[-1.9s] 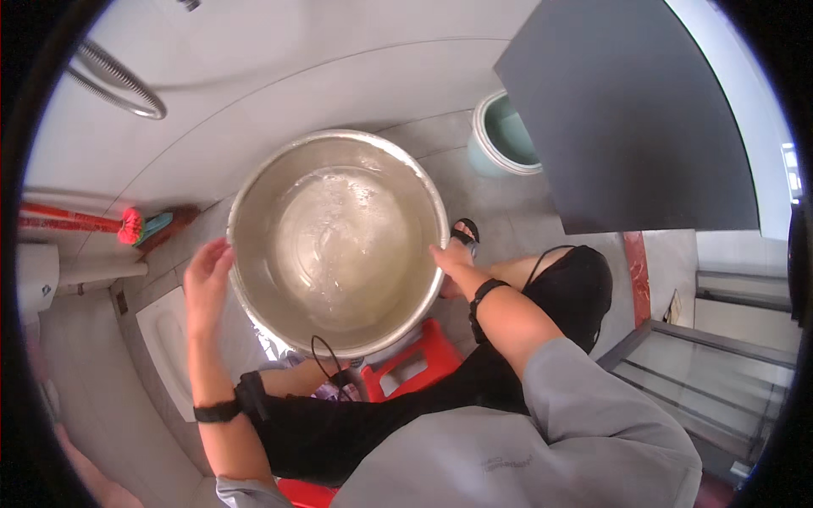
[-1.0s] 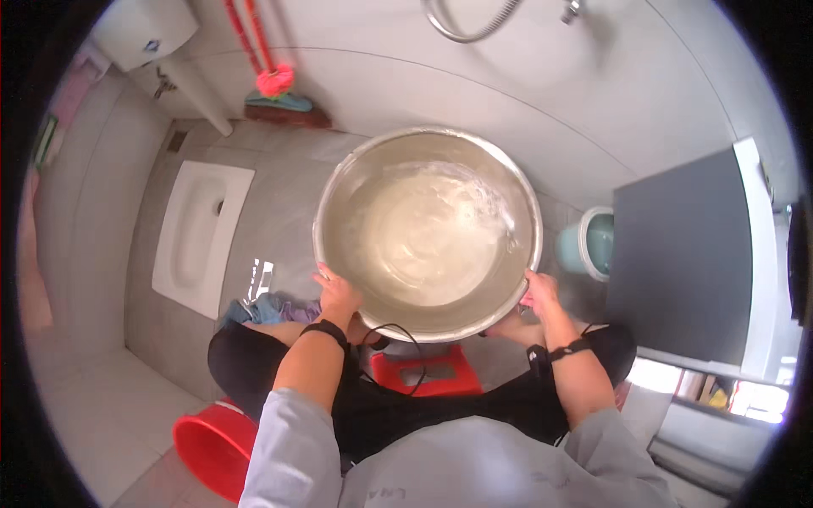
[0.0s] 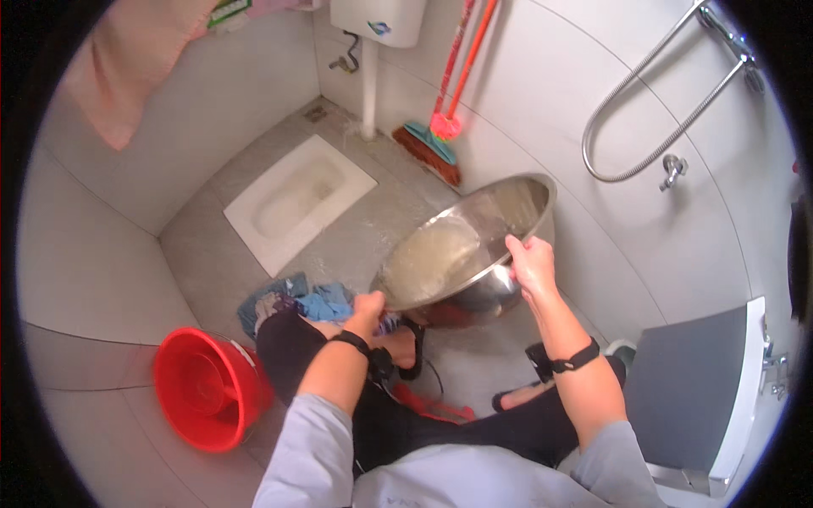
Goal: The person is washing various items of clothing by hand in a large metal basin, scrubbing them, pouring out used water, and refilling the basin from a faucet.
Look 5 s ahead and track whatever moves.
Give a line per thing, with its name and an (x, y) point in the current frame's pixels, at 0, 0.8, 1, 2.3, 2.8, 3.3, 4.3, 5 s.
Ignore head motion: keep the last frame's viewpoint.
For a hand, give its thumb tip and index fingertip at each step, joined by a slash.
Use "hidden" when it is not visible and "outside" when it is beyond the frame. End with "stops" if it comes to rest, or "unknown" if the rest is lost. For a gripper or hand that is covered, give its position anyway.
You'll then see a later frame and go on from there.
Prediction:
large metal basin: (466, 254) (472, 252) (476, 250) (552, 320) (553, 327) (545, 318) (499, 315) (515, 317)
left hand: (382, 297)/(383, 300) (393, 295)/(395, 299) (398, 295)/(400, 303) (456, 352)/(448, 357) (436, 383)/(442, 381) (445, 351)/(434, 342) (409, 331)/(395, 327) (535, 235)/(518, 211)
right hand: (509, 235)/(514, 255) (521, 240)/(524, 259) (525, 243)/(528, 260) (609, 328)/(606, 341) (606, 302)/(602, 322) (622, 319)/(618, 336) (550, 369)/(545, 378) (578, 354)/(575, 354)

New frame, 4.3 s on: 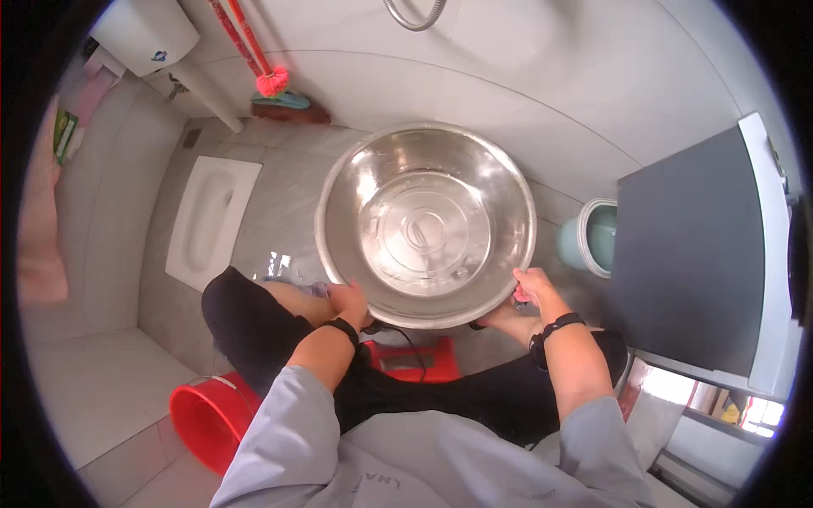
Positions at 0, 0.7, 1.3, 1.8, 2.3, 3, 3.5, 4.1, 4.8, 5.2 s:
bundle of purple, gray and bright blue clothes: (224, 362) (224, 362) (224, 362) (243, 335) (260, 341) (261, 341) (207, 363) (146, 145) (384, 161) (391, 222)
left hand: (340, 289)/(328, 291) (314, 162)/(303, 143) (273, 314)/(248, 311) (274, 312)/(257, 314) (293, 370)/(263, 324) (289, 368)/(266, 350) (160, 382)/(147, 367) unknown
right hand: (499, 264)/(501, 275) (527, 234)/(525, 235) (621, 214)/(618, 212) (623, 201)/(620, 194) (691, 215)/(689, 213) (460, 266)/(458, 264) (418, 251)/(413, 248) (426, 233)/(430, 220) (451, 244)/(454, 230) (445, 252)/(449, 245)

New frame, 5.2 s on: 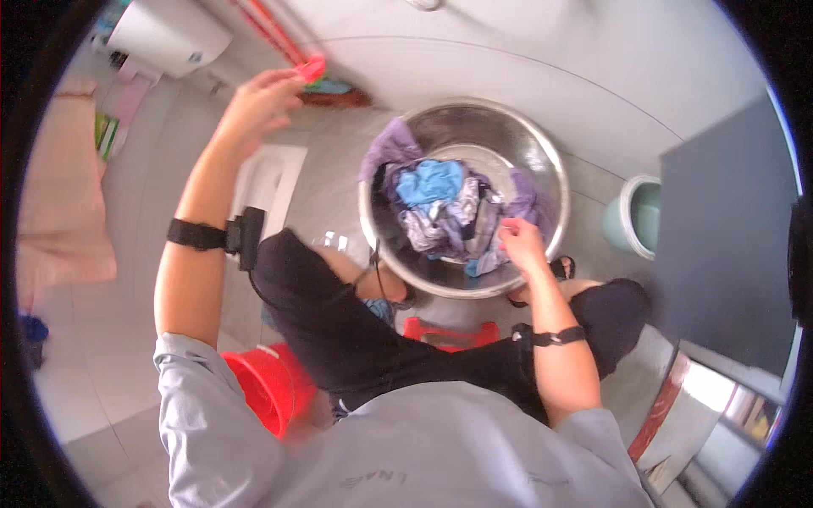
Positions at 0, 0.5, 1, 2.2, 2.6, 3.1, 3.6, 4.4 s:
gray-blue garment: (377, 310) (377, 310) (284, 288) hidden (258, 190) (323, 103) (443, 196) (440, 214)
left hand: (296, 79)/(299, 75) (343, 301)/(308, 302) (322, 308)/(317, 302) (257, 280)/(251, 276) (223, 190)/(211, 182) (259, 81)/(246, 65) (464, 242)/(443, 225) outside
right hand: (498, 229)/(502, 224) (517, 266)/(518, 259) (498, 250)/(501, 248) (506, 205)/(503, 200) (523, 204)/(524, 198) (532, 196)/(531, 188) (535, 197)/(541, 191) (518, 189)/(520, 178)

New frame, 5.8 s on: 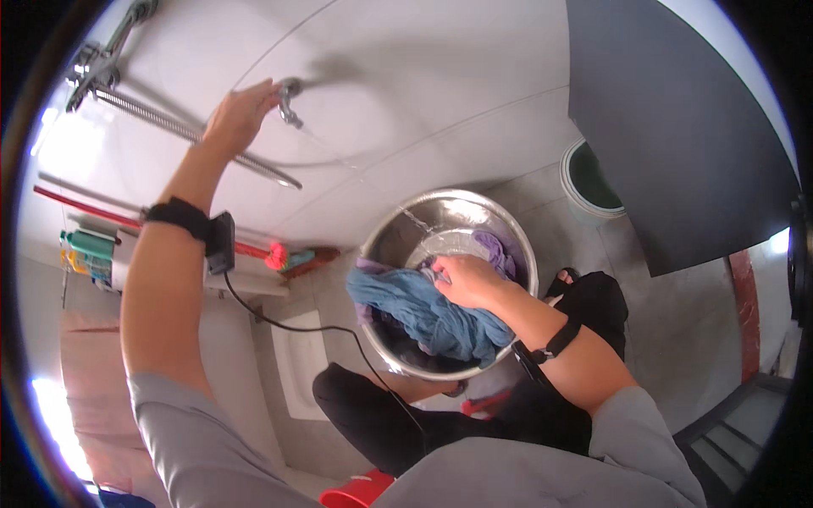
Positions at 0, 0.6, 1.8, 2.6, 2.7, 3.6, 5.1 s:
gray-blue garment: (429, 312) (429, 312) (429, 312) (439, 312) (437, 312) (432, 285) (432, 285)
left hand: (275, 97)/(275, 86) (286, 102)/(274, 73) (304, 89)/(286, 73) (299, 109)/(278, 74) (298, 111)/(278, 75) (296, 120)/(272, 83) (301, 106)/(275, 71)
right hand: (438, 283)/(439, 271) (444, 300)/(442, 286) (441, 316)/(441, 302) (495, 321)/(508, 291) (495, 320)/(506, 306) (442, 232)/(437, 220) (438, 327)/(433, 315)

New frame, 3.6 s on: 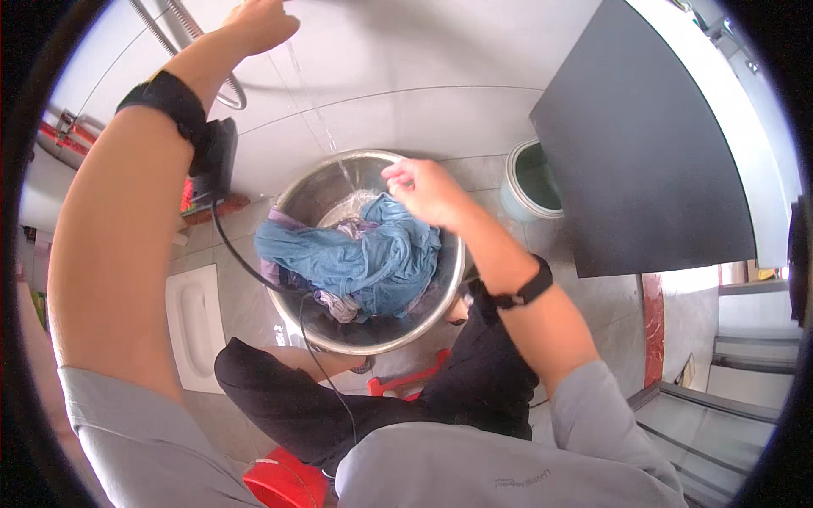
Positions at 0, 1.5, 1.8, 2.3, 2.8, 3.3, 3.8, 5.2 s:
left hand: (281, 19)/outside (290, 9)/outside (289, 9)/outside (290, 7)/outside (289, 7)/outside (289, 8)/outside (290, 9)/outside outside
right hand: (393, 188)/(388, 174) (366, 292)/(359, 277) unknown

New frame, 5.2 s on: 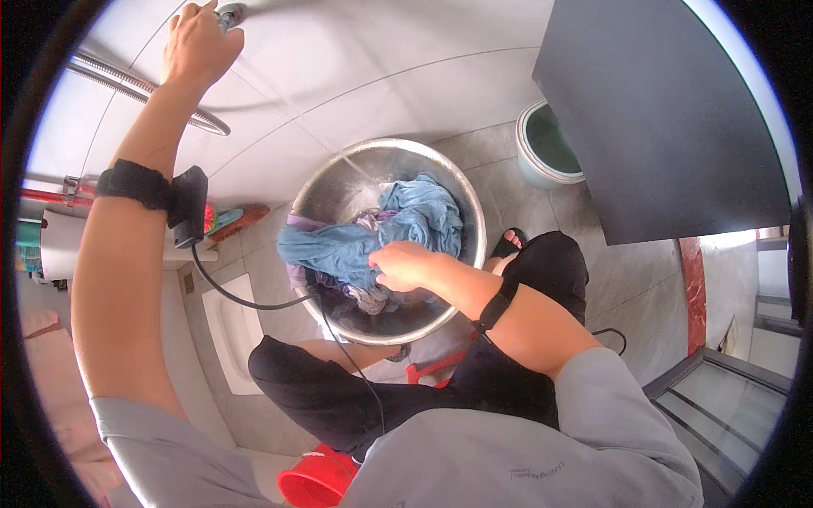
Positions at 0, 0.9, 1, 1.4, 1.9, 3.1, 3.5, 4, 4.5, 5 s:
left hand: (224, 30)/(208, 1) (239, 0)/(228, 1) (238, 3)/(227, 6) (168, 28)/(170, 36) (209, 9)/(201, 17) (224, 4)/(214, 7) stops
right hand: (381, 280)/(376, 269) (382, 285)/(378, 274) (382, 285)/(378, 274) (368, 290)/(361, 281) (379, 286)/(373, 279) (384, 283)/(379, 277) stops

